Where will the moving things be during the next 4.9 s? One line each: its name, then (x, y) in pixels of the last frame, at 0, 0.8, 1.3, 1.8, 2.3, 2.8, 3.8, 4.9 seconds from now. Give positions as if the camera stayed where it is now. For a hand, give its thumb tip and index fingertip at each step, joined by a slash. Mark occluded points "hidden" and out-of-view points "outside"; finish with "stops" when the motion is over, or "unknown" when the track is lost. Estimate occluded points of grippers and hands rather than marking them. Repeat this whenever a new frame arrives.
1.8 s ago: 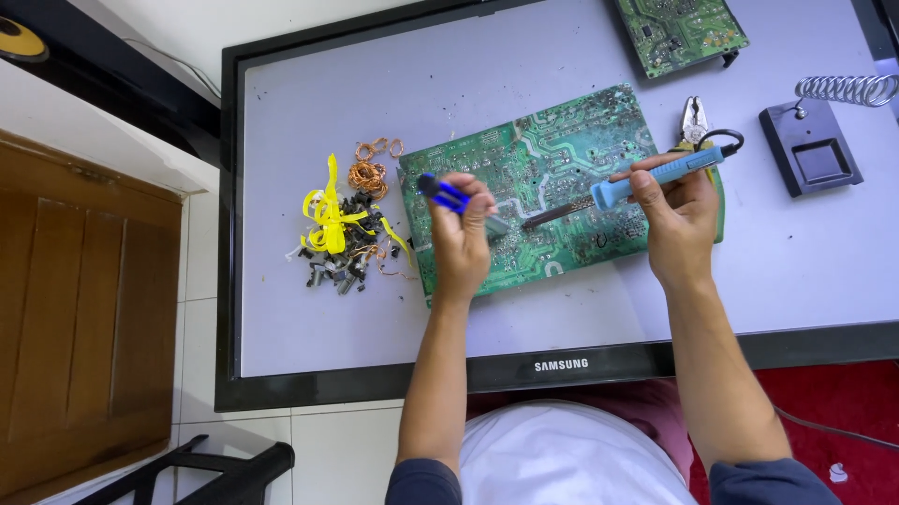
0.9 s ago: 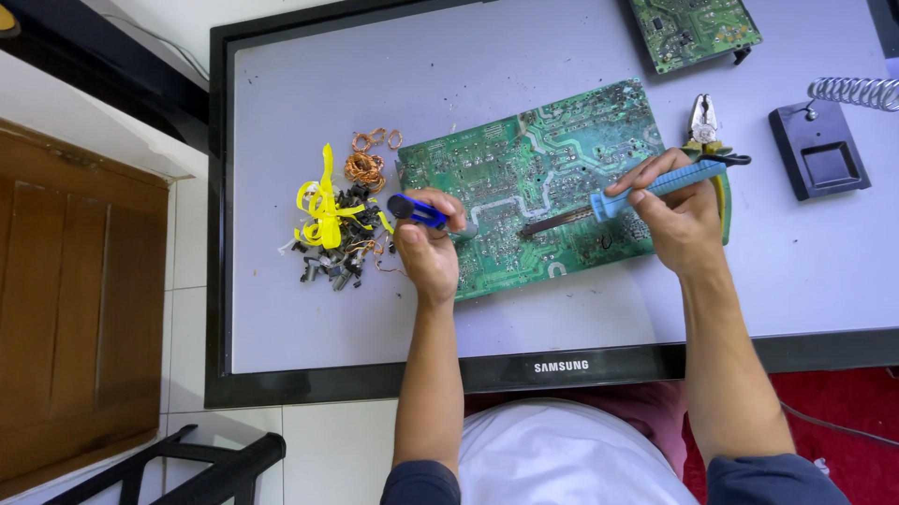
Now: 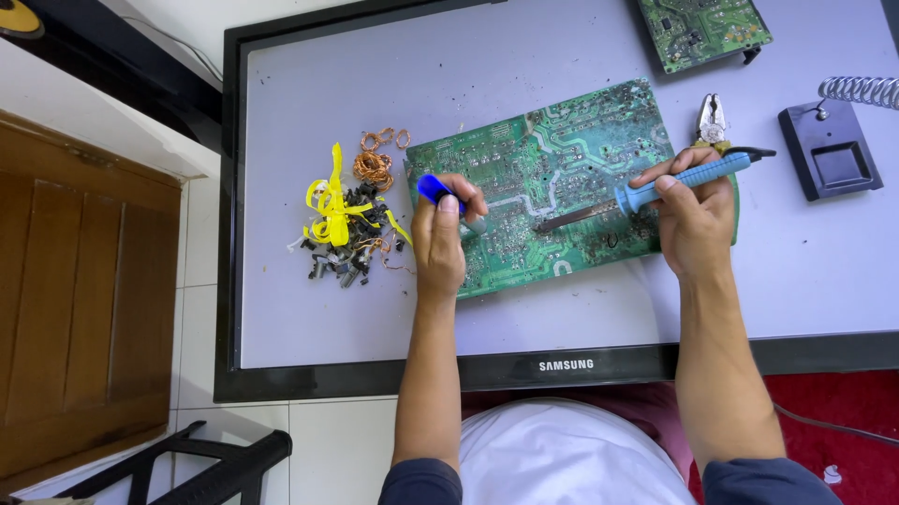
light blue soldering iron: (641, 195) (644, 197) (644, 197) (633, 193) (632, 198) (628, 210) (659, 190) (644, 184)
blue and grey desoldering pump: (449, 205) (450, 213) (460, 199) (439, 195) (447, 198) (463, 198) (482, 195) (448, 194)
left hand: (451, 199)/(474, 199) (424, 199)/(470, 221) (469, 193)/(495, 184) (433, 187)/(453, 169) (439, 190)/(457, 172) (455, 190)/(473, 172) (492, 192)/(495, 171) (460, 188)/(456, 171)
right hand: (661, 176)/(680, 169) (660, 181)/(676, 171) (680, 170)/(676, 172) (666, 176)/(665, 173) (663, 184)/(663, 181) (658, 215)/(660, 206) (694, 169)/(699, 175) (680, 170)/(677, 171)

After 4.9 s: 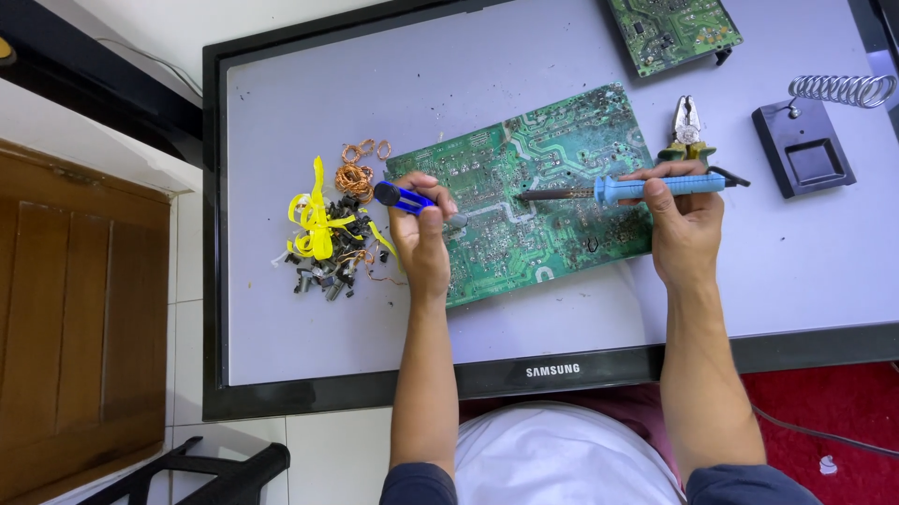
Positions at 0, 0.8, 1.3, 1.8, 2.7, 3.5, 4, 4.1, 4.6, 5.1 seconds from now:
light blue soldering iron: (620, 189) (640, 192) (656, 195) (651, 195) (588, 189) (634, 164) (672, 196) (671, 196) (669, 196) (643, 198)
blue and grey desoldering pump: (424, 208) (434, 222) (457, 209) (442, 209) (421, 205) (475, 196) (492, 194) (495, 194) (523, 200) (435, 211)
left hand: (435, 201)/(432, 184) (414, 217)/(454, 234) (470, 210)/(490, 214) (456, 205)/(473, 196) (441, 191)/(427, 174) (496, 188)/(486, 172) (515, 185)/(506, 171) (519, 186)/(510, 172) (552, 201)/(548, 190) (399, 207)/(445, 201)
right hand: (652, 175)/(651, 176) (681, 170)/(677, 175) (699, 163)/(692, 171) (693, 163)/(689, 172) (575, 172)/(595, 171) (652, 123)/(657, 139) (702, 166)/(704, 171) (703, 168)/(704, 171) (705, 166)/(701, 173) (683, 172)/(672, 177)

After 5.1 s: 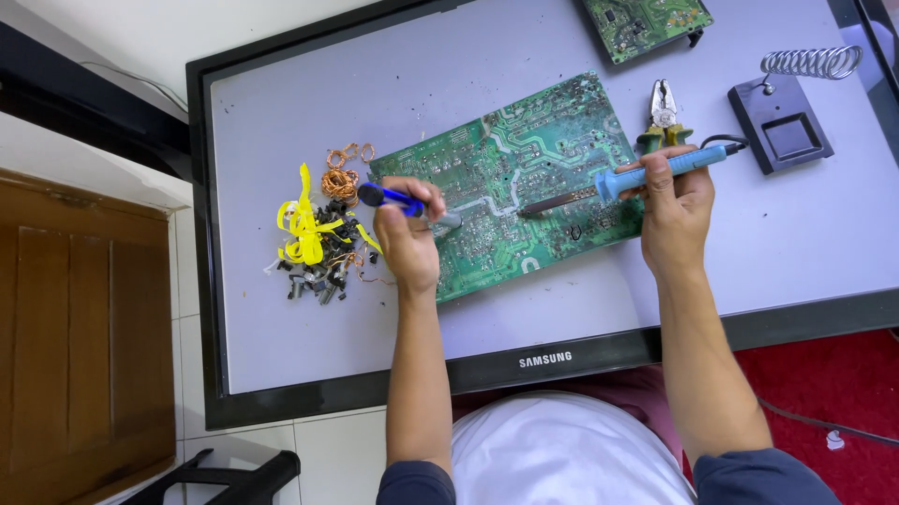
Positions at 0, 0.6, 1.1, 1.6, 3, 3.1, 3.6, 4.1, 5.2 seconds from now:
light blue soldering iron: (621, 182) (627, 181) (626, 185) (629, 195) (636, 179) (634, 182) (623, 190) (622, 188) (639, 193)
blue and grey desoldering pump: (414, 208) (429, 215) (420, 201) (430, 200) (421, 209) (425, 209) (434, 193) (425, 201) (484, 175)
left hand: (378, 205)/(425, 196) (423, 207)/(456, 228) (431, 196)/(450, 193) (436, 193)/(454, 188) (380, 207)/(442, 213) (397, 200)/(448, 220) (446, 191)/(470, 196) (434, 196)/(457, 193) (513, 170)/(507, 165)
right hand: (658, 153)/(648, 160) (662, 153)/(658, 158) (649, 160)/(661, 160) (647, 185)/(671, 170) (678, 161)/(679, 159) (675, 162)/(676, 160) (646, 175)/(663, 170) (644, 168)/(668, 164) (660, 172)/(682, 165)

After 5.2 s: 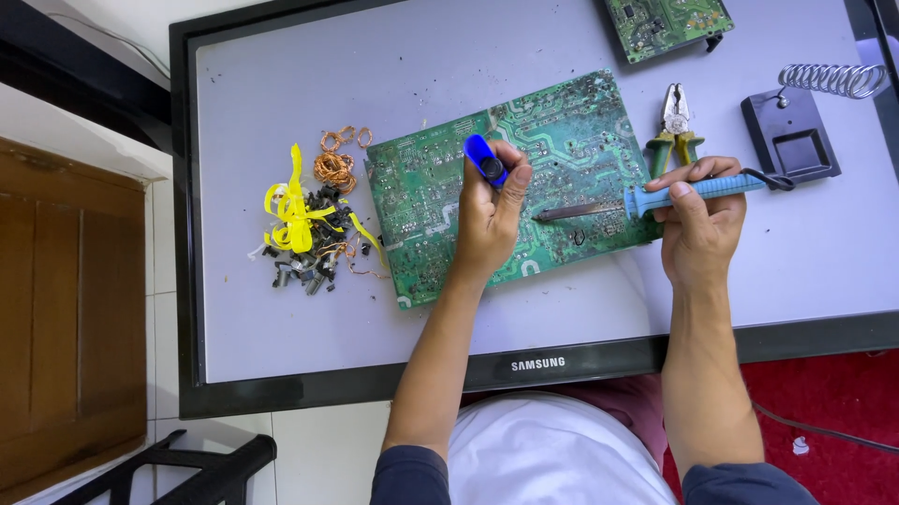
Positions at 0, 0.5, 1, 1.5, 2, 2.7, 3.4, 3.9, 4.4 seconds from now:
light blue soldering iron: (650, 201) (652, 196) (650, 195) (632, 198) (633, 201) (631, 207) (645, 204) (648, 201) (634, 201)
blue and grey desoldering pump: (494, 173) (454, 181) (430, 204) (434, 187) (433, 199) (427, 202) (484, 191) (487, 193) (418, 208)
left hand: (527, 170)/(520, 164) (485, 175)/(478, 163) (413, 191)/(453, 215) (445, 183)/(463, 182) (438, 197)/(460, 193) (422, 196)/(447, 192) (487, 184)/(511, 182) (519, 188)/(516, 185) (386, 212)/(439, 214)
right hand: (675, 181)/(697, 176) (670, 184)/(691, 173) (678, 177)/(686, 173) (659, 188)/(671, 178) (655, 188)/(672, 179) (641, 199)/(668, 194) (664, 189)/(681, 182) (672, 185)/(687, 183) (668, 182)/(676, 184)

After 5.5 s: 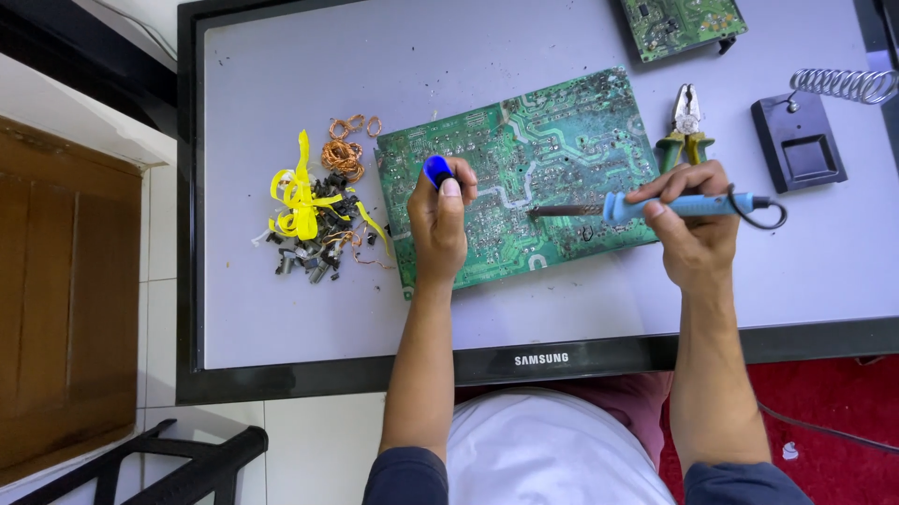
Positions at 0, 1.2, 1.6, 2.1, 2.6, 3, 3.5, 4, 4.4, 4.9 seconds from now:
light blue soldering iron: (629, 209) (653, 202) (649, 199) (659, 161) (618, 115) (615, 131) (615, 136) (615, 138) (615, 140) (615, 148)
blue and grey desoldering pump: (444, 180) (492, 178) (496, 184) (439, 203) (445, 186) (429, 176) (421, 186) stops
left hand: (453, 181)/(473, 183) (519, 176)/(512, 164) (523, 182)/(525, 174) (411, 200)/(459, 219) (451, 187)/(478, 206) (438, 175)/(461, 176) (408, 179)/(439, 179) stops
right hand: (647, 203)/(671, 195) (681, 179)/(695, 184) (677, 173)/(687, 179) (686, 141)/(697, 147) (645, 87)/(653, 94) (645, 99)/(651, 104) (641, 105)/(650, 109) (645, 106)/(651, 109) (636, 109)/(652, 112) (626, 121)/(658, 122)

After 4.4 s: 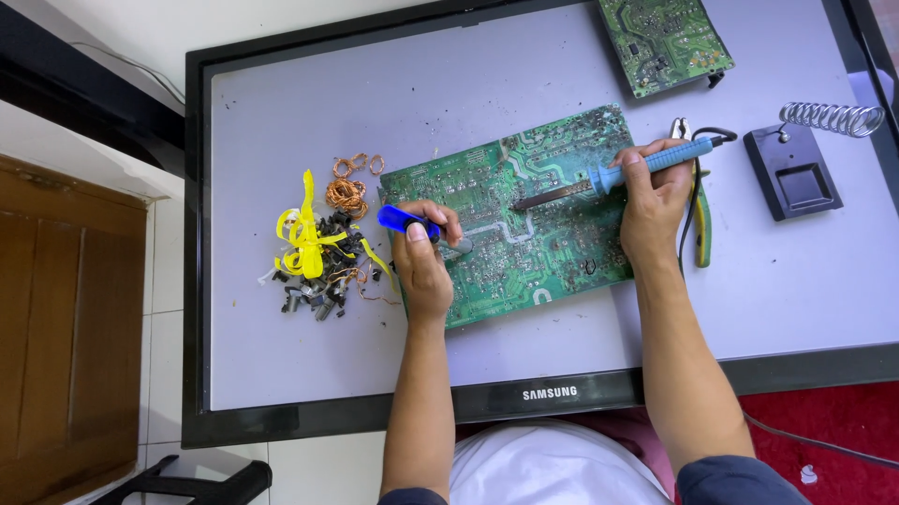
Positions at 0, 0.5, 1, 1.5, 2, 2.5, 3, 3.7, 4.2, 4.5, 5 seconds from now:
blue and grey desoldering pump: (424, 230) (426, 228) (426, 227) (442, 182) (479, 165) (445, 189) (448, 203) (447, 191) (434, 194) stops
left hand: (413, 223)/(442, 222) (414, 221)/(442, 220) (414, 218)/(442, 216) (451, 176)/(461, 171) (502, 157)/(497, 153) (458, 180)/(471, 182) (430, 186)/(482, 212) (455, 190)/(484, 175) (438, 191)/(467, 174) stops
right hand: (632, 147)/(649, 150) (624, 158)/(655, 159) (622, 165)/(658, 162) (622, 169)/(661, 156) (635, 160)/(666, 153) (650, 146)/(665, 149) (640, 149)/(652, 155) (622, 156)/(650, 159) (626, 154)/(649, 157) (629, 152)/(649, 159) (619, 163)/(657, 160)

